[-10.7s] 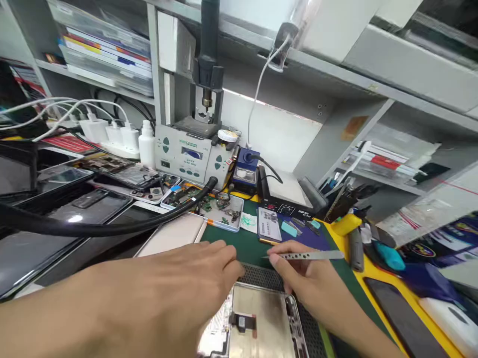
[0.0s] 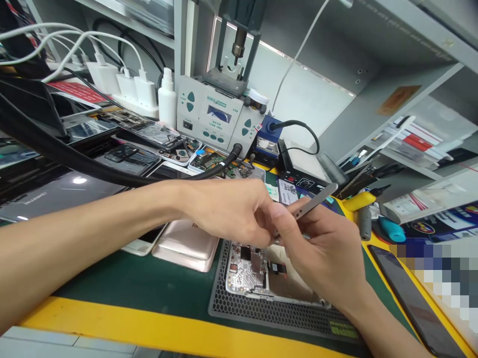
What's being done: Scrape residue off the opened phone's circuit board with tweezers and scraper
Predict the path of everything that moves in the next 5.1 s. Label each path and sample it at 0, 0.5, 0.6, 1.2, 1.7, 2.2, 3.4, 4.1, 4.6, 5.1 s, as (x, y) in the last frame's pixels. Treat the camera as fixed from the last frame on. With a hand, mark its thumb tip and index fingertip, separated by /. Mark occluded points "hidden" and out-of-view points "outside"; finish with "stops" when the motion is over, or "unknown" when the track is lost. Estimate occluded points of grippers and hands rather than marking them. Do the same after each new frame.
metal tweezers with perforated handle: (302, 211) (305, 214) (303, 214) (300, 214) (302, 216) (301, 216) hidden hidden (300, 218) (295, 220)
left hand: (260, 239)/(260, 249) (262, 241)/(257, 248) (261, 240)/(252, 242) (259, 239)/(252, 239) (263, 242)/(254, 242) (261, 242)/(252, 241) (339, 203)/(334, 216) (337, 215)/(331, 224) (332, 214)/(324, 224) (340, 172)/(309, 208)
right hand: (273, 209)/(276, 232) (272, 213)/(275, 232) (271, 214)/(274, 232) (270, 216)/(272, 232) (270, 215)/(273, 232) (269, 218)/(271, 233) (273, 232)/(276, 249) (269, 242)/(281, 254) (274, 238)/(288, 255) (273, 235)/(276, 252)

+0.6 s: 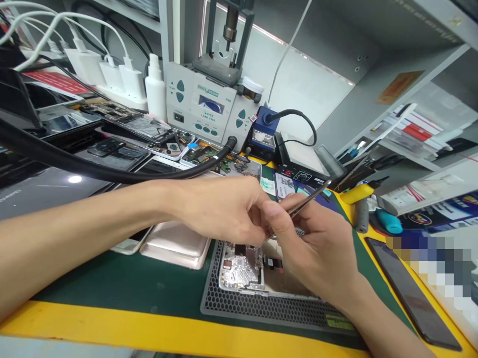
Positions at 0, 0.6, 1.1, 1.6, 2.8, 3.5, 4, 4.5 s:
metal tweezers with perforated handle: (299, 207) (295, 207) (297, 209) (296, 209) hidden hidden (295, 211) (290, 214)
left hand: (255, 235)/(245, 238) (253, 234)/(244, 234) (257, 237)/(247, 237) (255, 237)/(244, 236) (336, 193)/(331, 208) (334, 207)/(328, 217) (328, 206)/(320, 217) (338, 158)/(304, 200)
right hand: (265, 208)/(269, 226) (264, 209)/(266, 227) (264, 209)/(268, 227) (262, 212)/(265, 228) (267, 227)/(271, 245) (263, 237)/(276, 249) (269, 232)/(283, 250) (267, 229)/(271, 247)

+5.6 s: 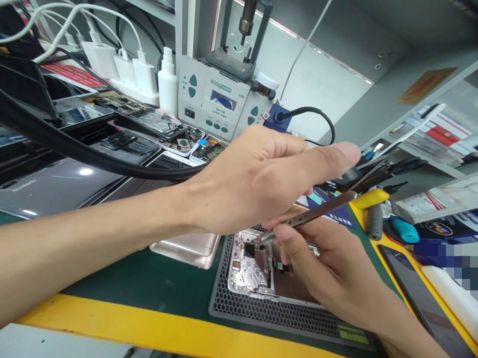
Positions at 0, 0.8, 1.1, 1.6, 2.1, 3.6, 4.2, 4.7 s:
left hand: (361, 152)/(320, 196) (363, 158)/(319, 199) (359, 170)/(323, 202) (362, 166)/(322, 205) unknown
right hand: (277, 231)/(273, 242) (269, 238)/(263, 235) (266, 241)/(259, 239) (263, 238)/(262, 241) (262, 239)/(262, 242) (258, 238)/(255, 242) (267, 232)/(274, 253) (267, 230)/(264, 247)

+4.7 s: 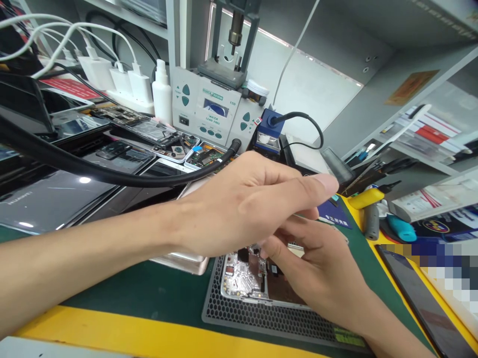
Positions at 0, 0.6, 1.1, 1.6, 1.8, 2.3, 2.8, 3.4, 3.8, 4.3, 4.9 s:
metal tweezers with perforated handle: hidden (281, 213) hidden hidden hidden (270, 221) (272, 218) (269, 220) (270, 220) (272, 224) (270, 215)
left hand: (359, 185)/(322, 232) (344, 164)/(340, 203) (337, 164)/(352, 210) (322, 186)/(315, 233) (314, 179)/(305, 227) (331, 181)/(334, 201) (329, 172)/(328, 197) (319, 181)/(322, 199) (311, 179)/(319, 195) (324, 177)/(315, 200) (323, 151)/(308, 206)
right hand: (258, 234)/(256, 251) (265, 233)/(264, 229) (263, 227)/(260, 223) (265, 230)/(263, 237) (265, 231)/(261, 233) (268, 229)/(265, 228) (268, 230)/(265, 229) (266, 227)/(265, 227) (261, 231)/(266, 246) (287, 305)/(264, 230) (299, 298)/(274, 252)

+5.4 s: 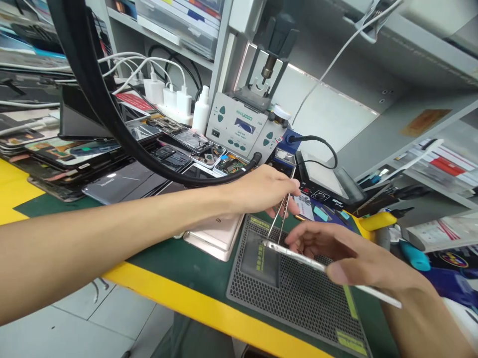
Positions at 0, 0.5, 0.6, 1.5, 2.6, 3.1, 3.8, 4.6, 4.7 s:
metal tweezers with perforated handle: (282, 211) (281, 206) (281, 205) (298, 214) (305, 211) (313, 215) (310, 215) stops
opened phone with exposed internals: (329, 271) (326, 255) (327, 255) (287, 270) (293, 276) stops
left hand: (302, 186)/(304, 201) (299, 201)/(295, 209) (298, 202)/(296, 210) (311, 222)/(296, 236) (320, 218)/(325, 236) (325, 226)/(329, 240) (324, 225)/(326, 238) (336, 216)/(319, 240) (336, 217)/(320, 240)
right hand: (323, 277)/(290, 249) (333, 246)/(300, 244) (336, 249)/(302, 245) (306, 298)/(300, 273) (290, 247)/(293, 248) (285, 241)/(283, 256) (283, 241)/(293, 260) (285, 242)/(289, 257) (283, 242)/(288, 257)

